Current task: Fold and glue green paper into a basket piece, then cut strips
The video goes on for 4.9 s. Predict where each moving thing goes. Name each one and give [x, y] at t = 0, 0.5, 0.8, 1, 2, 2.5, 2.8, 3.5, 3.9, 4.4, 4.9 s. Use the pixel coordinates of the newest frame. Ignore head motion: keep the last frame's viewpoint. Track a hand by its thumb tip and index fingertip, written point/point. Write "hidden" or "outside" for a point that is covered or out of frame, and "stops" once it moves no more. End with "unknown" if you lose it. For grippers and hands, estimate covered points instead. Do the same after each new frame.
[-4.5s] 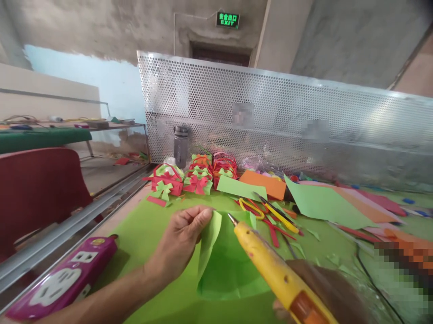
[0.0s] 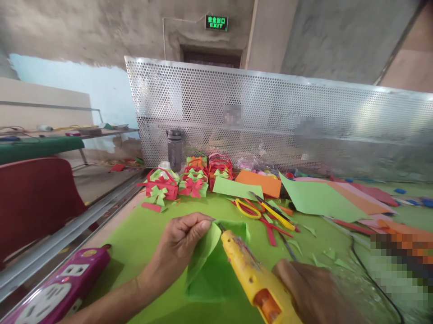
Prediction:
folded green paper basket piece: [213, 261] [211, 243] [218, 238] [220, 244] [242, 293] [243, 288] [240, 293] [236, 292] [236, 299] [233, 304] [233, 305]
yellow hot glue gun: [257, 279] [258, 275] [279, 199] [277, 208] [278, 217] stops
left hand: [213, 222]/[213, 236] [203, 212]/[204, 221] [202, 207]/[201, 211] unknown
right hand: [281, 296]/[289, 304] [279, 289]/[282, 295] [284, 211]/[286, 195] [284, 210]/[282, 200] [256, 260]/[251, 239] [255, 253]/[253, 263] [253, 257]/[250, 268] [254, 260]/[251, 272] [252, 259]/[251, 273] [249, 259]/[247, 273] [249, 263]/[244, 275]

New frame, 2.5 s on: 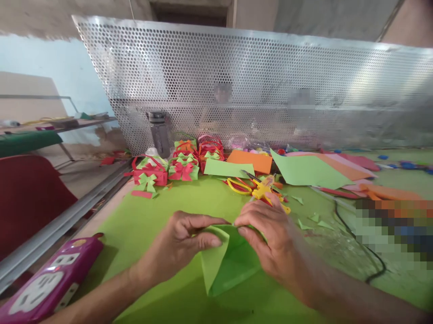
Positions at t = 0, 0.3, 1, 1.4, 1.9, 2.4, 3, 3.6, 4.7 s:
folded green paper basket piece: [229, 257] [226, 262] [222, 261] [221, 267] [219, 272] [219, 272] [216, 277] [217, 271] [216, 217]
yellow hot glue gun: [267, 190] [267, 190] [267, 190] [267, 190] [267, 190] [267, 190] [267, 190] [267, 190] [283, 158]
left hand: [223, 242]/[230, 230] [224, 245]/[231, 230] [223, 236]/[232, 233] [223, 233]/[228, 234] [225, 237]/[231, 246] [221, 243]/[235, 240] [225, 243]/[227, 256] [222, 238]/[223, 249] [196, 197]/[195, 201]
right hand: [241, 226]/[238, 235] [238, 230]/[235, 240] [238, 232]/[235, 243] [237, 231]/[235, 243] [233, 232]/[231, 244] [234, 235]/[229, 246] [236, 241]/[229, 250] [227, 243]/[224, 234] [283, 168]/[287, 154]

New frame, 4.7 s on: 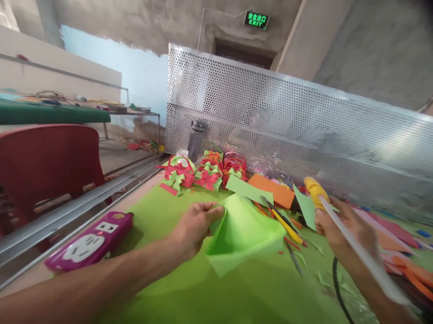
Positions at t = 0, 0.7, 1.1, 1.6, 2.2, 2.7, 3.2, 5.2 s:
folded green paper basket piece: [244, 234] [236, 241] [231, 249] [232, 251] stops
yellow hot glue gun: [319, 198] [311, 264] [269, 279] [270, 278] [272, 280] [270, 281] [268, 283] hidden
left hand: [228, 208]/[225, 212] [235, 211]/[233, 216] [238, 217]/[234, 223] [240, 221]/[234, 234] [239, 222]/[235, 234] stops
right hand: [317, 208]/[320, 195] [281, 288]/[281, 269] [277, 291]/[270, 284] [283, 289]/[279, 293] [292, 291]/[290, 299] [292, 296]/[293, 308] [286, 299]/[296, 310] unknown

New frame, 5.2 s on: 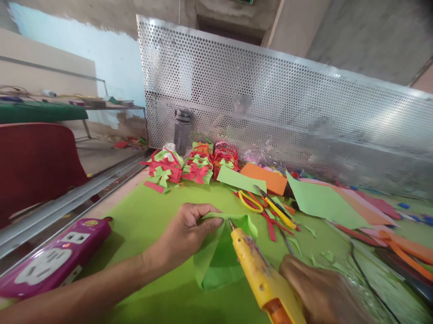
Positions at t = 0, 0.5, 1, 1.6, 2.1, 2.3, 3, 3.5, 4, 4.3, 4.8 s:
folded green paper basket piece: [221, 252] [220, 252] [220, 252] [221, 254] [224, 234] [219, 215] [246, 286] [250, 304] [253, 310] [252, 314] [250, 320]
yellow hot glue gun: hidden [263, 276] [262, 276] [265, 273] [302, 200] [285, 207] [286, 222] stops
left hand: [225, 220]/[223, 233] [225, 221]/[224, 232] [224, 219]/[224, 230] [225, 221]/[224, 232] [219, 211]/[214, 213] [211, 194]/[204, 191] [238, 237]/[235, 240] [243, 251]/[241, 254] [248, 258]/[245, 270] [251, 259]/[248, 260] [253, 265]/[248, 258]

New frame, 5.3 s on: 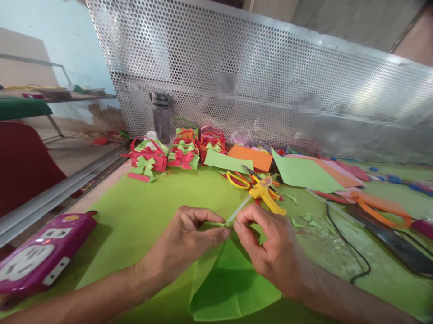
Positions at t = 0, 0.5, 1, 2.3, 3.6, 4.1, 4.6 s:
folded green paper basket piece: [230, 277] [230, 279] [226, 281] [224, 272] [217, 234] [216, 230] [214, 227]
left hand: [234, 231]/[228, 230] [233, 233]/[229, 238] [231, 230]/[225, 238] [228, 220]/[222, 235] [211, 204]/[208, 214] [211, 203]/[202, 207] [214, 203]/[202, 209]
right hand: [241, 225]/[244, 236] [236, 229]/[238, 235] [229, 225]/[237, 237] [227, 219]/[241, 238] [244, 224]/[275, 230] [244, 230]/[268, 237] [248, 228]/[269, 238]

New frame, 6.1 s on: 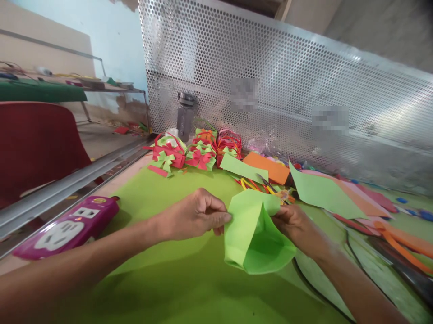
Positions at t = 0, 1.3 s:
folded green paper basket piece: [258, 232] [264, 214]
left hand: [235, 219]/[221, 236] [240, 226]/[235, 191]
right hand: [262, 226]/[261, 231] [288, 203]/[287, 207]

